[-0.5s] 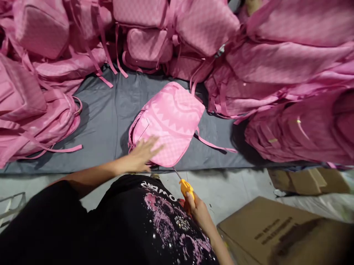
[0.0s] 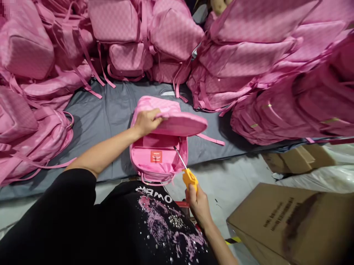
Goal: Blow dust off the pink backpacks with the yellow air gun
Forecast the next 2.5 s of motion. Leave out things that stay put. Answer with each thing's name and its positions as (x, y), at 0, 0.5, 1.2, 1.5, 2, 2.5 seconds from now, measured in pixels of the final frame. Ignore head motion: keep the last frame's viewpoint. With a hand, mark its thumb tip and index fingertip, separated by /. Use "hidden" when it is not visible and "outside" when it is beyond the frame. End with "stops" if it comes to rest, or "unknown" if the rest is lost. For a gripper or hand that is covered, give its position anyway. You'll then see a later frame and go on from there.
yellow air gun: (190, 180) (158, 156) (192, 169) (191, 171) (180, 161) hidden
pink backpack: (160, 138) (166, 142) (161, 137) (164, 138) (166, 137) (168, 128)
left hand: (164, 117)/(159, 120) (171, 119)/(159, 125) (170, 122)/(160, 128) (173, 125)/(162, 130) (175, 128)/(163, 132) (174, 121)/(163, 122)
right hand: (189, 181)/(187, 188) (157, 161)/(161, 163) (193, 167)/(192, 177) (193, 169)/(189, 177) (180, 157)/(175, 164) unknown

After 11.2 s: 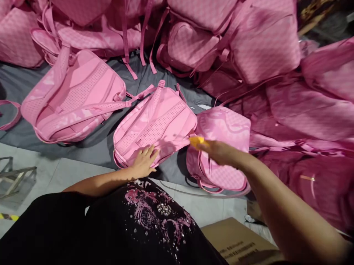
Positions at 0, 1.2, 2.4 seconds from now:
yellow air gun: (197, 142) (174, 188) (166, 173)
right hand: (194, 143)/(201, 152) (174, 191)/(173, 189) (163, 177)/(165, 177)

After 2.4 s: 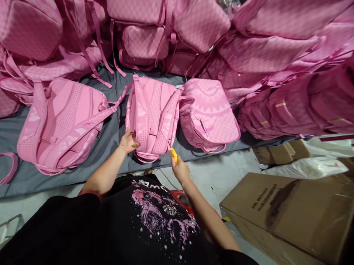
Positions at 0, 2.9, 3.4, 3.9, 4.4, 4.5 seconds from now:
yellow air gun: (174, 155) hidden (160, 169) (169, 164) (180, 158) (181, 160)
pink backpack: (153, 118) (169, 136) (158, 136) (153, 132) stops
left hand: (129, 127)/(137, 131) (199, 159)/(185, 158) (156, 122)/(146, 131) (148, 120)/(139, 130) (153, 117)/(143, 127) (153, 117)/(143, 127)

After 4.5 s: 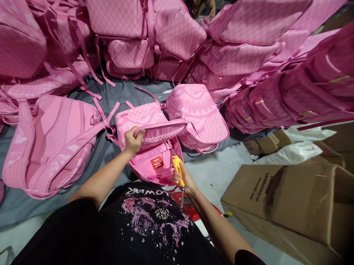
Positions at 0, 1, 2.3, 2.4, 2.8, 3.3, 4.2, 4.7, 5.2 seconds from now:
yellow air gun: (177, 164) (164, 159) (188, 152) (197, 149) (224, 140) (267, 135) (181, 145) (159, 163) (162, 149)
pink backpack: (149, 141) (148, 132) (148, 136) (154, 136) (167, 135) (212, 105) (212, 100) stops
pink backpack: (51, 144) (51, 144) (51, 144) (51, 144) (51, 144) (51, 144) hidden hidden (72, 142)
left hand: (145, 128)/(137, 138) (154, 124)/(144, 130) (127, 144)/(116, 143) unknown
right hand: (179, 159)/(171, 165) (164, 155)/(167, 163) (183, 153)/(183, 156) unknown

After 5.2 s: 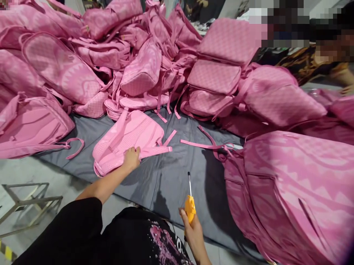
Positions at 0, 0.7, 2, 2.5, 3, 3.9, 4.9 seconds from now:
yellow air gun: (207, 203) (225, 185) (276, 238) (255, 240) (196, 264) (197, 228) (217, 249)
pink backpack: (128, 141) (179, 178) (180, 171) (184, 175) (181, 169) (177, 160) (173, 155)
left hand: (139, 160)/(139, 150) (161, 168)/(161, 164) (174, 179)/(171, 182) (190, 202)/(189, 187) unknown

